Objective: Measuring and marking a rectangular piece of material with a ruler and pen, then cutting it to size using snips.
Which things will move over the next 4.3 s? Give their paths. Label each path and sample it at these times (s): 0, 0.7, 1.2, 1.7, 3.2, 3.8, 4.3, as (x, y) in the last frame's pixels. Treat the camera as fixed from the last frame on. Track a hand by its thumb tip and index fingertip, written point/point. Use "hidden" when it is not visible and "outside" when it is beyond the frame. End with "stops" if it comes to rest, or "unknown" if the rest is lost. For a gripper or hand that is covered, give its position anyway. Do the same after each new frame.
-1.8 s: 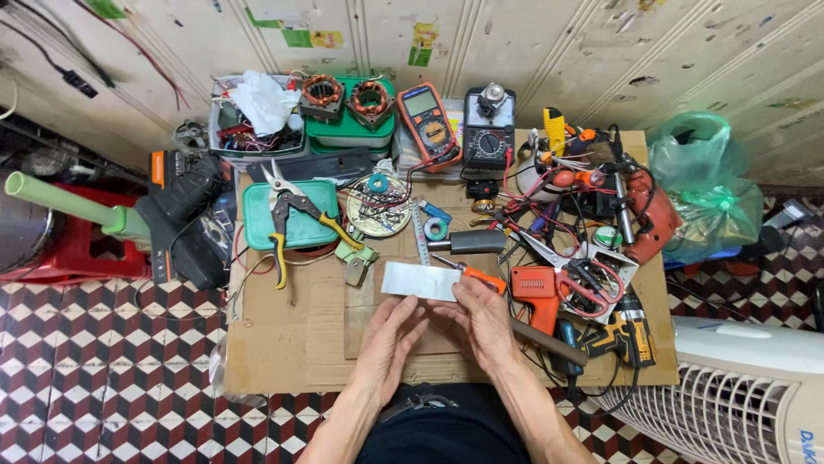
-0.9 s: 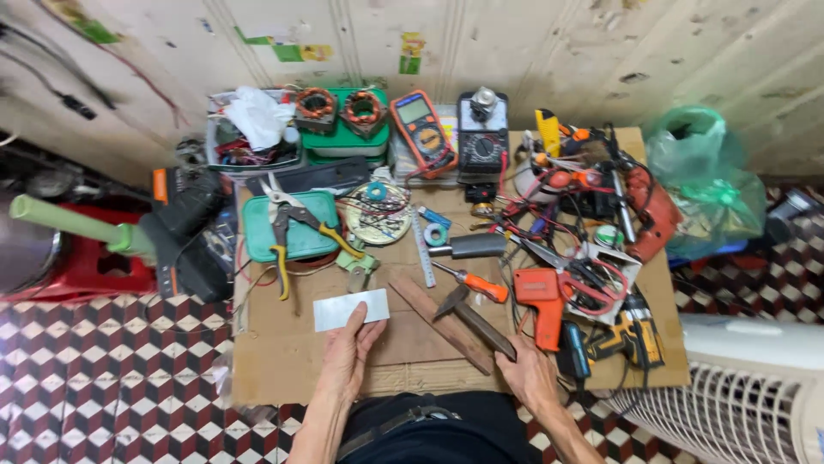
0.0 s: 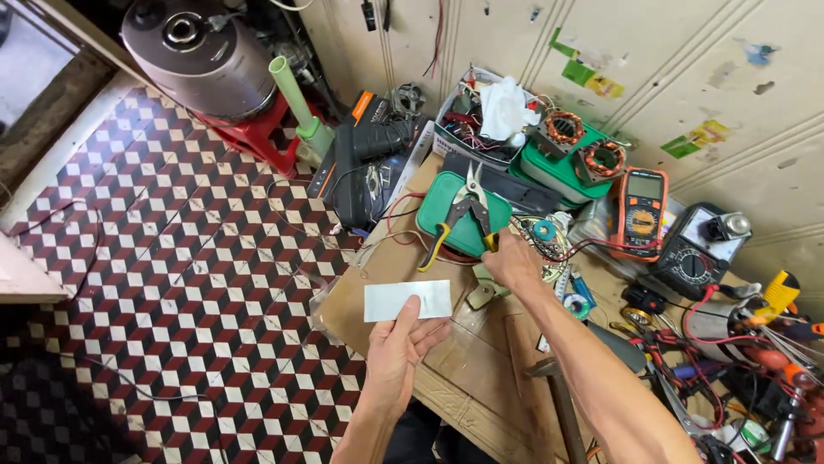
rectangular metal sheet: (407, 300) (445, 294) (475, 295) (483, 296) (491, 298) (497, 297) (491, 295)
yellow and black tin snips: (467, 213) (526, 351) (521, 359) (524, 361) (530, 360) (528, 356) (520, 352)
left hand: (410, 302)/(428, 297) (460, 303)/(468, 297) (491, 303)/(495, 300) (498, 306)/(501, 301) (506, 308)/(512, 307) (511, 307)/(517, 312) (502, 304)/(511, 309)
right hand: (490, 252)/(501, 234) (517, 404)/(526, 377) (511, 398)/(524, 378) (516, 397)/(531, 376) (510, 392)/(536, 362) (511, 392)/(539, 357) (507, 386)/(534, 355)

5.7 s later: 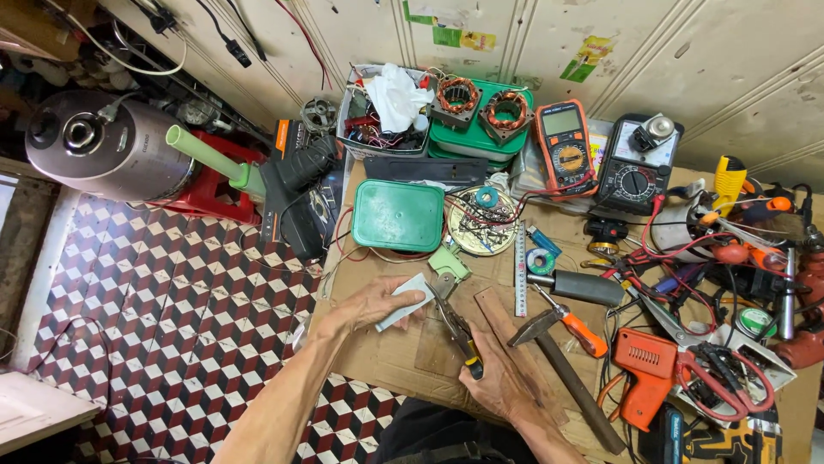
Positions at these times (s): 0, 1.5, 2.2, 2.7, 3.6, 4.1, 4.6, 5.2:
rectangular metal sheet: (404, 302) (409, 303) (411, 305) (415, 302) (417, 303) (423, 299) (450, 280) (463, 272)
yellow and black tin snips: (457, 331) (459, 326) (462, 328) (464, 325) (467, 324) (468, 321) (501, 332) (517, 344)
left hand: (421, 296)/(424, 299) (428, 292)/(429, 304) (433, 294)/(435, 305) (435, 291)/(435, 306) (439, 292)/(438, 305) (445, 286)/(444, 272) (463, 273)/(462, 258) (462, 264)/(473, 241)
right hand: (464, 369)/(473, 320) (464, 361)/(472, 318) (463, 366)/(474, 320) (467, 355)/(476, 317) (466, 355)/(471, 317) (466, 353)/(475, 321) (493, 373)/(511, 337) (515, 399)/(528, 356)

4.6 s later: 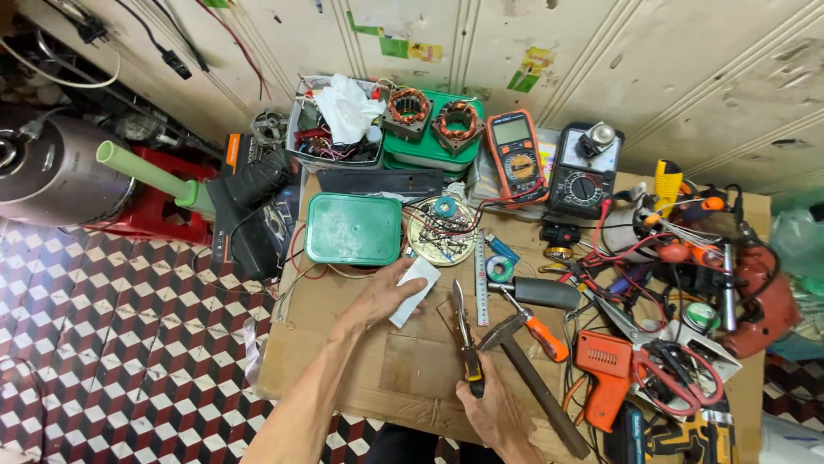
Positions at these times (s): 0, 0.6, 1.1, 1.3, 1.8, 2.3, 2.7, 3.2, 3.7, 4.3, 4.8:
rectangular metal sheet: (415, 291) (424, 283) (418, 289) (414, 272) (436, 263) (407, 351) (417, 348) (410, 341) (405, 340) (364, 336) (368, 336)
yellow and black tin snips: (467, 340) (484, 352) (499, 329) (500, 322) (501, 329) (519, 342) (462, 378) (457, 380) (472, 381) (456, 360) (449, 359)
left hand: (427, 283)/(427, 269) (422, 275)/(433, 251) (425, 281)/(426, 262) (421, 267)/(425, 254) (434, 252)/(446, 243) (402, 370)/(414, 324) (414, 356)/(410, 334) (413, 337)/(413, 325) (410, 338)/(416, 331) (384, 334)/(393, 329) (383, 332)/(391, 326)
right hand: (461, 382)/(477, 345) (483, 407)/(495, 363) (490, 387)/(496, 351) (493, 379)/(498, 346) (494, 380)/(502, 342) (508, 385)/(509, 375) (475, 434)/(491, 390) (468, 436)/(481, 413) (483, 433)/(489, 419) (465, 426)/(472, 363) (463, 424)/(466, 358)

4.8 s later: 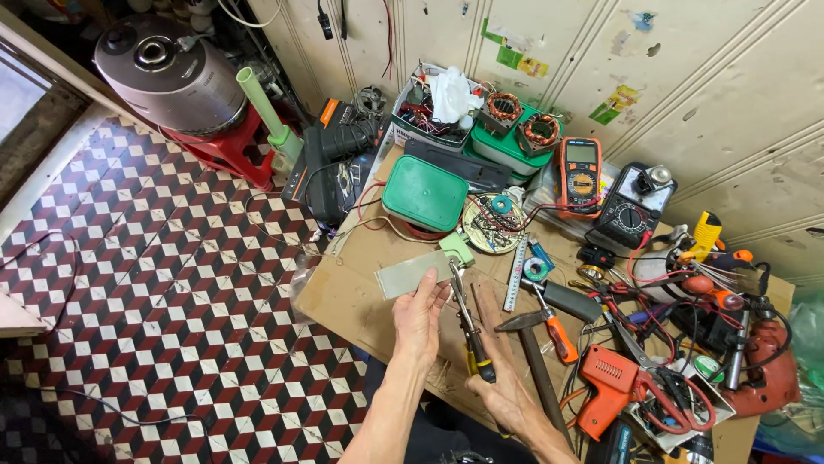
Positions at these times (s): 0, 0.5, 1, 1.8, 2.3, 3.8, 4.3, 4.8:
yellow and black tin snips: (471, 326) (470, 328) (472, 331) (465, 328) (471, 329) (465, 312) stops
right hand: (471, 384)/(485, 332) (471, 386)/(482, 326) (470, 382)/(483, 326) (464, 378)/(478, 331) (472, 388)/(471, 342) (461, 351)/(475, 312) (460, 344)/(471, 307) (458, 339)/(466, 309)

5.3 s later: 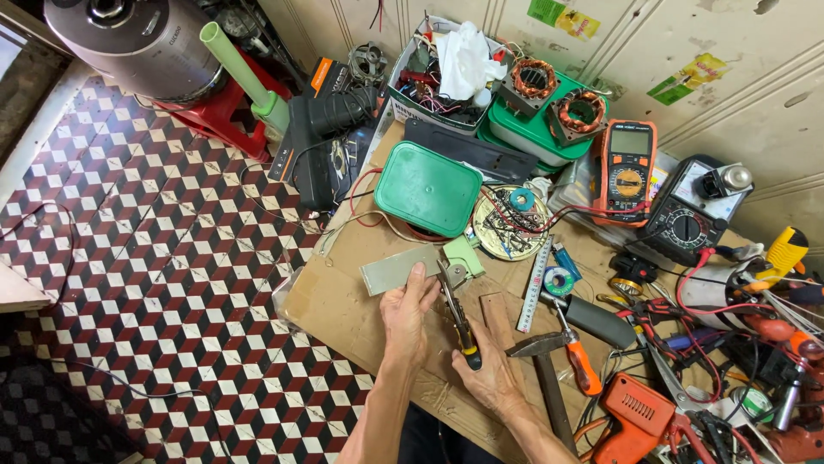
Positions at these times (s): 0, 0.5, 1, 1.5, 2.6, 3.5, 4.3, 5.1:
rectangular metal sheet: (402, 269) (403, 274) (409, 277) (407, 277) (416, 346) (425, 345) (479, 292) (499, 270)
yellow and black tin snips: (461, 320) (460, 323) (460, 329) (457, 330) (486, 388) (483, 400) (512, 372) (510, 369)
left hand: (417, 271)/(427, 276) (420, 278)/(429, 281) (425, 280)/(438, 284) (422, 280)/(434, 285) (446, 343)/(443, 343) (457, 348)/(456, 350) (494, 280)/(507, 271) (515, 250)/(527, 244)
right hand: (454, 352)/(463, 315) (455, 361)/(466, 317) (451, 364)/(461, 327) (449, 360)/(461, 328) (490, 441)/(492, 388) (472, 455)/(487, 412) (508, 426)/(532, 391) (507, 418)/(517, 408)

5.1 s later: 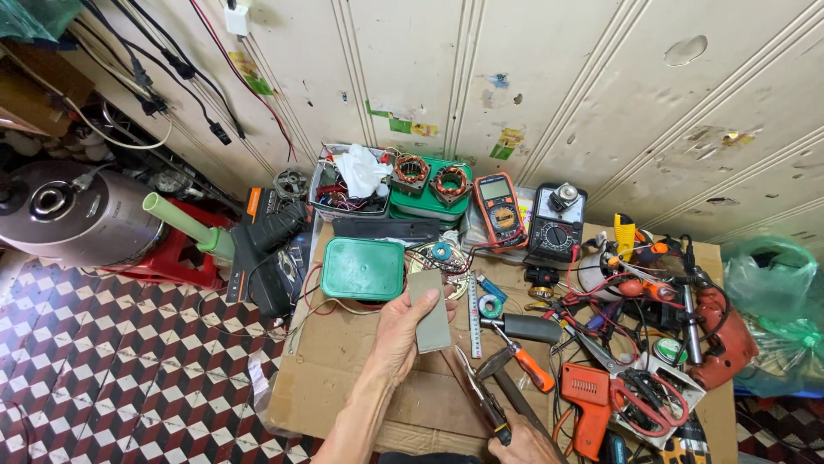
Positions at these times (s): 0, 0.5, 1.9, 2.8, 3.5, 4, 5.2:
rectangular metal sheet: (429, 311) (424, 309) (425, 336) (423, 344) (413, 317) (432, 331) (421, 332)
yellow and black tin snips: (484, 397) (479, 399) (491, 370) (478, 371) (459, 340) (472, 354) (477, 356)
left hand: (433, 291)/(443, 285) (432, 297)/(442, 287) (437, 311)/(440, 309) (435, 322)/(439, 323) (416, 291)/(424, 299) (445, 308)/(440, 299) (436, 309)/(435, 302)
right hand: (495, 441)/(503, 431) (493, 445)/(500, 412) (488, 418)/(497, 378) (479, 418)/(490, 373) (459, 375)/(471, 373) (473, 395)/(473, 392) (478, 399)/(480, 355)

